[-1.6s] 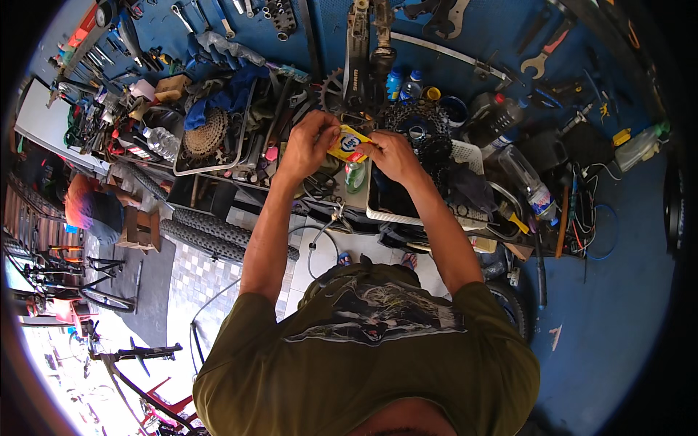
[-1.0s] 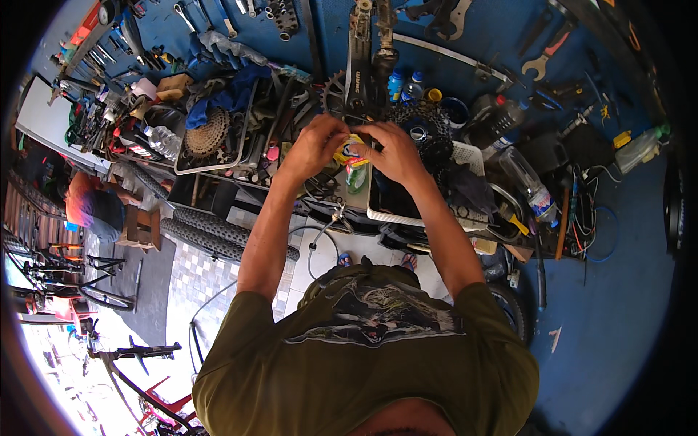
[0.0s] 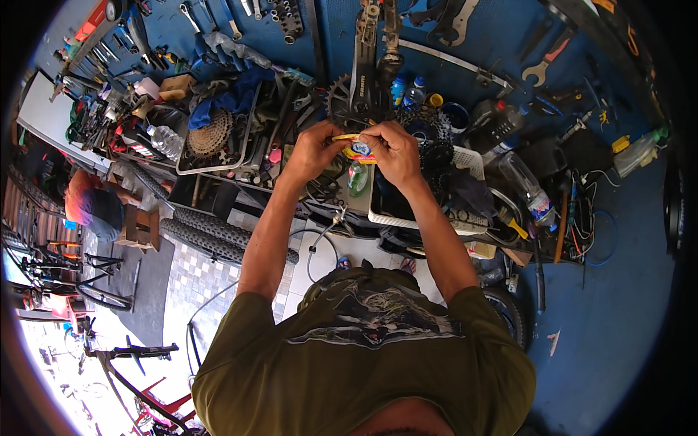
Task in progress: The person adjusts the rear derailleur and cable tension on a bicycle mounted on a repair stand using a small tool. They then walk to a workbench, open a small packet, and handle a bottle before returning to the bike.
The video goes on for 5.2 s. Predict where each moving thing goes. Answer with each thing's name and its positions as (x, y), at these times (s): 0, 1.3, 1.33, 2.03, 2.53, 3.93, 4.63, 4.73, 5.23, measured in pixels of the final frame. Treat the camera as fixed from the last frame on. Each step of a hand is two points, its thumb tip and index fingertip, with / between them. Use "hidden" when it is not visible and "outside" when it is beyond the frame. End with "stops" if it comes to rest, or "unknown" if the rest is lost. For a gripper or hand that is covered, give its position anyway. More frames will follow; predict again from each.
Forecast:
small yellow packet: (358, 148) (356, 157) (356, 157) (358, 151) (357, 150) (352, 158) (378, 170) (404, 197) (450, 378)
left hand: (347, 145)/(343, 139) (357, 161)/(349, 152) (357, 161)/(349, 152) (354, 158)/(352, 152) (355, 158)/(352, 150) (349, 161)/(351, 155) (373, 178)/(371, 168) (396, 207)/(392, 198) (441, 364)/(445, 352)
right hand: (362, 137)/(365, 134) (360, 148)/(362, 146) (360, 149)/(362, 146) (366, 160)/(371, 154) (362, 161)/(371, 157) (366, 169)/(367, 156) (386, 185)/(390, 168) (406, 211)/(415, 193) (445, 387)/(442, 384)

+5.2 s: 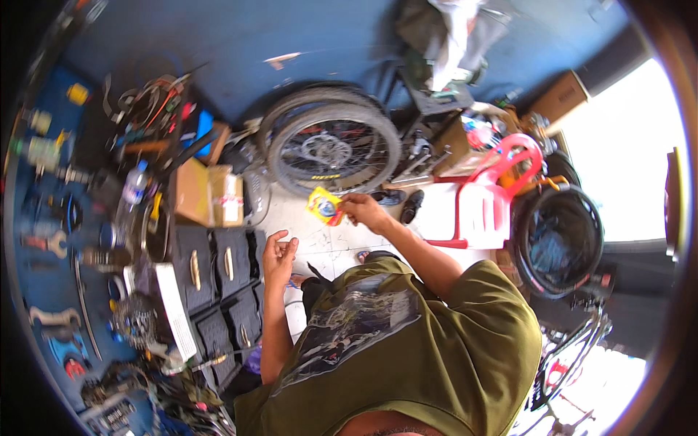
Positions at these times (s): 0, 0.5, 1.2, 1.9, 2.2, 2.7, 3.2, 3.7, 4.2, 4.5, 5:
small yellow packet: (325, 206) (507, 121) hidden hidden hidden hidden hidden hidden hidden hidden hidden
air hose with metal nozzle: (216, 360) (216, 360) (216, 360) (216, 360) (216, 360) (220, 355) (227, 348) (216, 394) (184, 400) (189, 399) (192, 406)
left hand: (297, 241)/(288, 235) (358, 207)/(354, 203) (360, 199)/(351, 196) (345, 258)/(345, 267) (301, 313)/(292, 312) (237, 342)/(231, 350) (234, 342)/(232, 346) (230, 383)/(233, 388) (196, 398)/(189, 400) (201, 396)/(193, 397) (232, 388)/(228, 390)
right hand: (338, 207)/(337, 209) (506, 137)/(500, 134) (399, 197)/(396, 194) (373, 201)/(374, 203) (310, 239)/(307, 237) (257, 328)/(254, 330) (220, 336)/(220, 338) (227, 361)/(228, 363) (246, 365)/(245, 366) (236, 365)/(230, 366) (208, 364)/(182, 344)

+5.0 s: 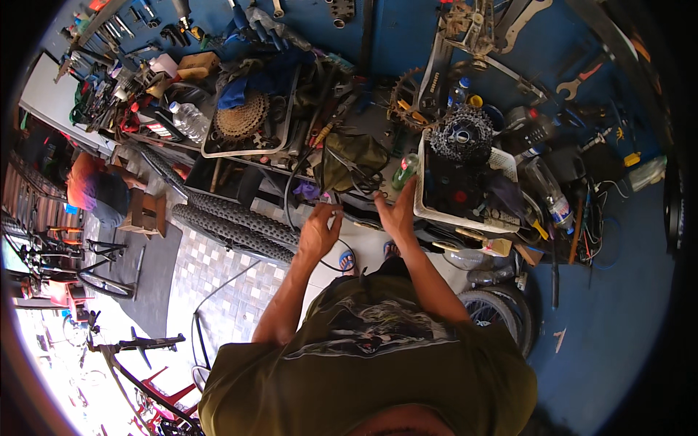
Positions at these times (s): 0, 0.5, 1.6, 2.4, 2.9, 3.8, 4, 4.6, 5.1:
small green plastic bottle: (405, 171) (396, 167) (385, 168) (337, 236) (337, 236) (352, 241) (352, 248) (355, 256) (357, 258)
red bottle cap: (460, 196) (460, 196) (460, 196) (460, 196) (466, 177) (364, 230) (367, 237) (376, 246) (376, 247)
left hand: (339, 216)/(338, 208) (347, 254)/(346, 248) (350, 258)/(349, 251) (343, 242)/(337, 220) (345, 240)/(336, 224) (361, 250)/(358, 229) (360, 258)/(358, 236) (358, 266)/(361, 243) (361, 267)/(361, 244)
right hand: (377, 196)/(413, 175) (386, 174)/(399, 162) (380, 180)/(386, 165) (346, 253)/(342, 230) (454, 179)/(461, 169) (366, 244)/(363, 219) (373, 251)/(365, 231) (370, 259)/(381, 239) (372, 258)/(376, 238)

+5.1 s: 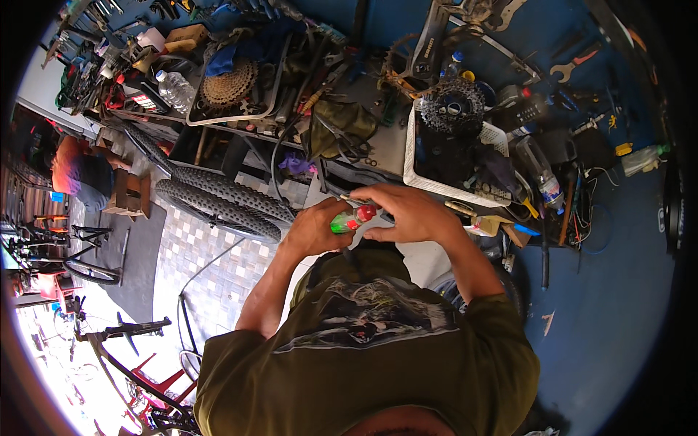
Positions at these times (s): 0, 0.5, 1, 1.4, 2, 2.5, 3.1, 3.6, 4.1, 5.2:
small green plastic bottle: (346, 222) (367, 237) (338, 271) (246, 298) (212, 286) (216, 189) (261, 188) (255, 192) hidden (89, 203)
red bottle cap: (365, 213) (392, 225) (352, 258) (239, 288) (201, 274) (210, 180) hidden hidden hidden hidden
bicycle wheel with knobby tire: (216, 211) (216, 211) (216, 211) (216, 211) (216, 211) (216, 211) (212, 210) (208, 257) (222, 308) (178, 298)
bicycle wheel with knobby tire: (233, 195) (233, 195) (233, 195) (233, 195) (233, 195) (233, 195) (233, 195) (228, 199) (220, 203) (115, 241)
left hand: (349, 235)/(349, 211) (373, 251)/(369, 225) (349, 281)/(336, 258) (258, 297)/(235, 286) (227, 289)/(219, 273) (226, 206)/(214, 188) (212, 193)/(191, 211) (200, 274)/(187, 289) (214, 318)/(204, 326) (161, 303)/(162, 317)
right hand: (361, 223)/(365, 204) (389, 237)/(388, 220) (342, 273)/(356, 257) (230, 296)/(254, 288) (198, 284)/(209, 266) (207, 202)/(205, 190) (241, 183)/(233, 166) (224, 201)/(221, 171) (208, 203)/(214, 180) (97, 237)/(93, 228)

